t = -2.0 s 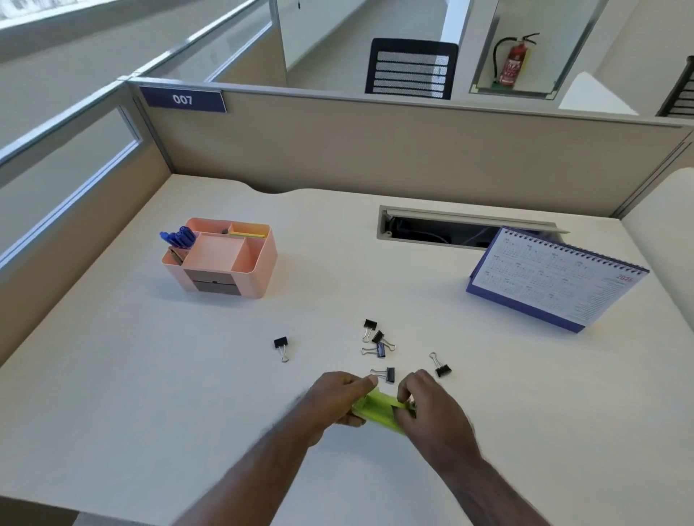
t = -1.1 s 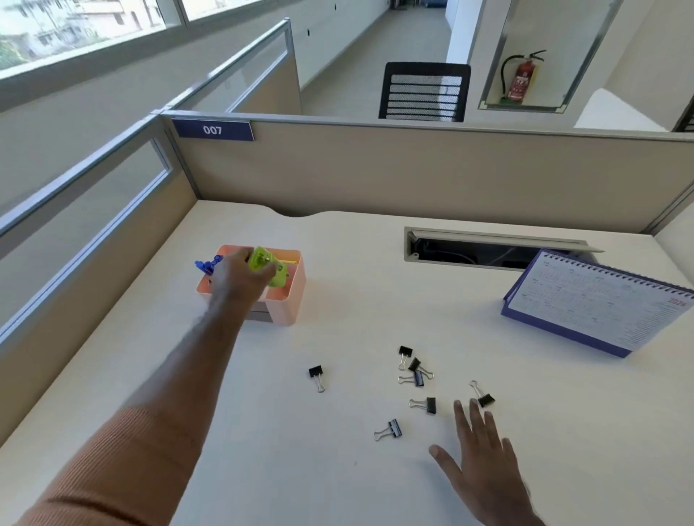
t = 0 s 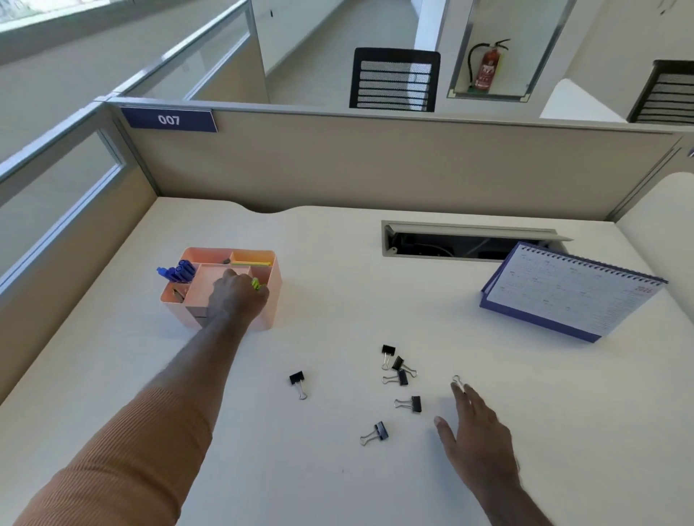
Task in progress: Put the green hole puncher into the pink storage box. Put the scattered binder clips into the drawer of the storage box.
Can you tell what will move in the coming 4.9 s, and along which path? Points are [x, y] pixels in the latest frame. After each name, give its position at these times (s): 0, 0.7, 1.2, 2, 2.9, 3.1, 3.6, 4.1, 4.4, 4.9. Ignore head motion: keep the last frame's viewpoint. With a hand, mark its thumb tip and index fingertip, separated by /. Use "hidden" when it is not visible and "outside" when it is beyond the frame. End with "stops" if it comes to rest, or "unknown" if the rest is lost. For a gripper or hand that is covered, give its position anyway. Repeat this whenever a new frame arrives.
clear plastic drawer: hidden [210, 311] [204, 311] [190, 325] [216, 337] stops
black binder clip: [458, 382] [458, 382] [458, 382] [458, 382] [456, 386] [454, 386] [385, 390] [213, 327] [210, 330] [218, 325]
left hand: [261, 283]/[247, 283] [225, 319]/[223, 319] [225, 320]/[227, 318] [202, 335]/[214, 346] [252, 367]/[257, 369] [316, 379]/[318, 374] [373, 382]/[377, 393] [199, 331]/[195, 327] [199, 331]/[199, 327] [219, 326]/[221, 314]
right hand: [438, 422]/[456, 389] [292, 327]/[290, 304] [258, 313]/[259, 300] [260, 313]/[259, 298] [456, 392]/[452, 379] [456, 392]/[447, 371] [378, 388]/[365, 355] [417, 405]/[414, 381] [413, 413]/[409, 395] [417, 406]/[414, 392]

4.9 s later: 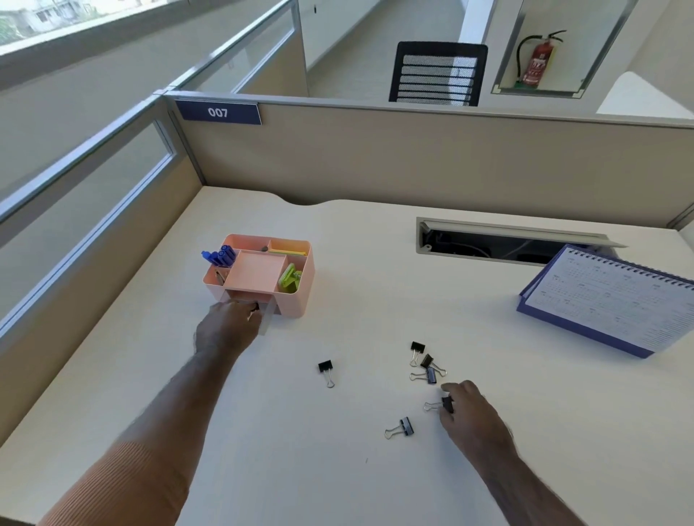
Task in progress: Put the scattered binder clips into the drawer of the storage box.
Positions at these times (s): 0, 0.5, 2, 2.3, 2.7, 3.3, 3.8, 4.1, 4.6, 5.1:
black binder clip: [446, 405] [387, 367] [252, 297] hidden hidden hidden hidden hidden hidden hidden
dark blue binder clip: [404, 427] [404, 427] [414, 417] [388, 383] [356, 358] [221, 301] [237, 307] stops
dark blue binder clip: [429, 376] [429, 376] [429, 376] [429, 376] [429, 376] [429, 376] [428, 373] [431, 374] [432, 382] [407, 378]
left hand: [255, 310]/[257, 299] [367, 376]/[372, 373] [256, 316]/[255, 310] [289, 310]/[288, 303] [347, 352]/[351, 351] [237, 295]/[233, 293] [247, 313]/[237, 306] [247, 312]/[242, 308] [245, 306]/[244, 311] [300, 329]/[304, 320]
right hand: [446, 406]/[442, 391] [381, 375]/[380, 361] [416, 422]/[411, 419] [392, 387]/[394, 383] [362, 360]/[364, 355] [435, 363]/[434, 357] [429, 371]/[436, 360] [436, 368]/[438, 362] [433, 380]/[429, 375] [408, 386]/[410, 380]

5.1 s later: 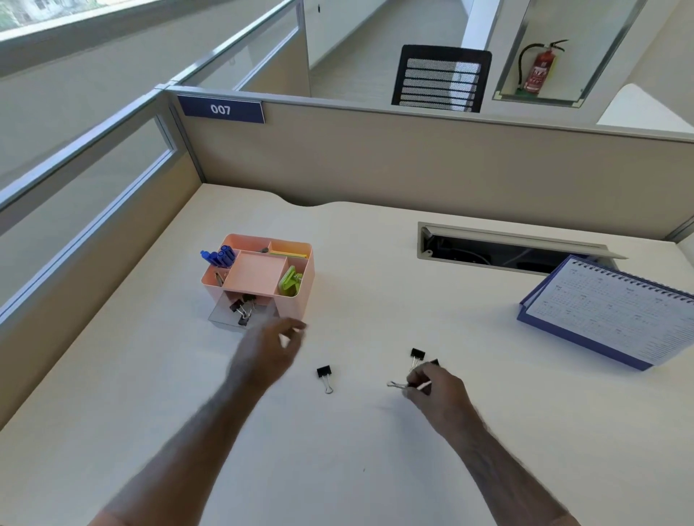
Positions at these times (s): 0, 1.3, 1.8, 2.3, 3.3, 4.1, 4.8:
dark blue binder clip: [408, 386] [235, 315] hidden hidden hidden hidden hidden
black binder clip: [435, 363] [434, 369] [445, 365] [381, 343] [243, 307] hidden hidden
black binder clip: [418, 356] [418, 356] [418, 356] [417, 361] [415, 372] [417, 370] [337, 352]
left hand: [300, 333]/[304, 324] [242, 318]/[239, 312] [253, 311]/[251, 310] [359, 357]/[360, 345] [235, 315]/[229, 311] [256, 304]/[255, 299] [323, 347]/[324, 346]
right hand: [408, 394]/[410, 388] [437, 371]/[432, 368] [438, 371]/[440, 368] [383, 350]/[383, 339] [433, 380]/[412, 368] [417, 377]/[414, 373] [342, 352]/[344, 343]

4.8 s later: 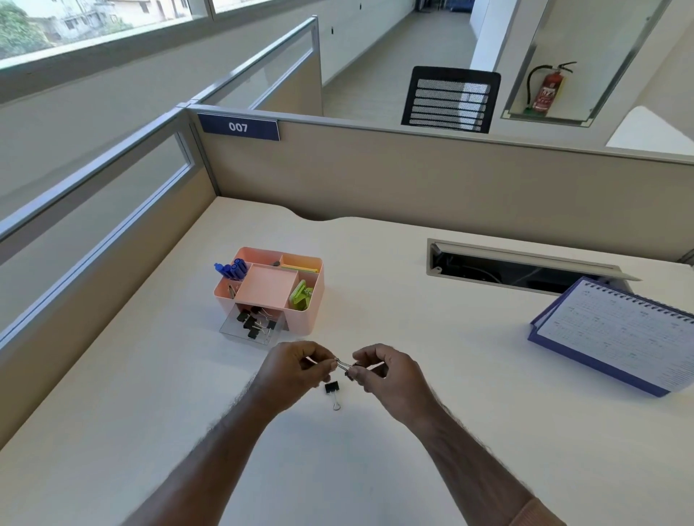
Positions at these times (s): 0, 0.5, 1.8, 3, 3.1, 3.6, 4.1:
black binder clip: [347, 369] [235, 330] hidden hidden hidden hidden hidden
black binder clip: [333, 389] [333, 389] [335, 361] hidden hidden hidden hidden
left hand: [333, 363]/[334, 363] [249, 328]/[244, 322] [308, 346]/[306, 338] [250, 334]/[246, 332] [254, 331]/[251, 327] [241, 316]/[239, 323] [251, 337]/[255, 339]
right hand: [351, 369]/[354, 360] [347, 406]/[327, 380] [329, 368]/[333, 356] [335, 357]/[334, 344] [335, 357]/[332, 344] [299, 319]/[294, 308] [305, 312]/[304, 307]

